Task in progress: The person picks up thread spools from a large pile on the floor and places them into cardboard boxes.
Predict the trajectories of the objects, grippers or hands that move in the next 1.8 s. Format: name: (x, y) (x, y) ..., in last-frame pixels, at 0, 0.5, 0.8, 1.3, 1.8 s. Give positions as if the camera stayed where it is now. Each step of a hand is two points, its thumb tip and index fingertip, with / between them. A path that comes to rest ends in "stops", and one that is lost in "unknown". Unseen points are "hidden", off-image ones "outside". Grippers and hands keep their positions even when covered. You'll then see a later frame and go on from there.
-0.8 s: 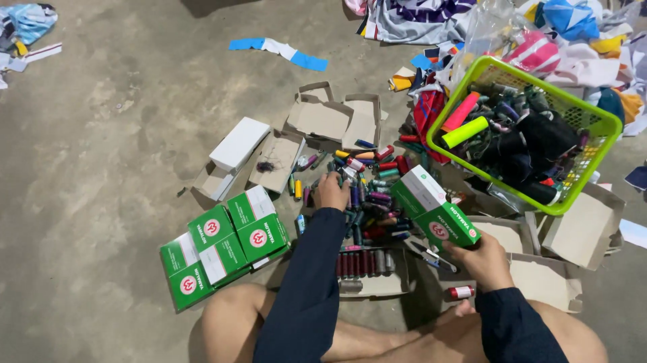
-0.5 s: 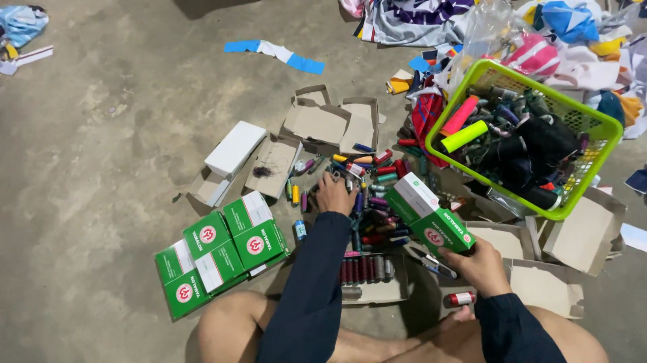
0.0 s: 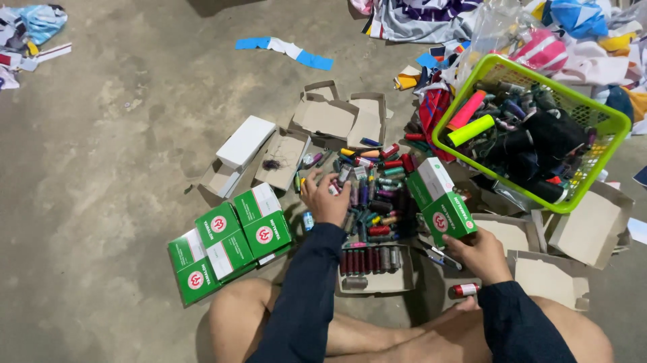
green and white box lid: (441, 202) (434, 210) (434, 217) (420, 215) (408, 237)
gray thread spool: (342, 177) (357, 264) (375, 280) (380, 286) (381, 282)
left hand: (348, 186)/(336, 177) (362, 271)/(352, 258) (375, 286)/(373, 274) (377, 282)/(376, 278) (323, 269)/(318, 258)
right hand: (439, 240)/(454, 234) (428, 251)/(441, 249) (429, 258)/(439, 252) (446, 255)/(456, 235) (446, 261)/(444, 235)

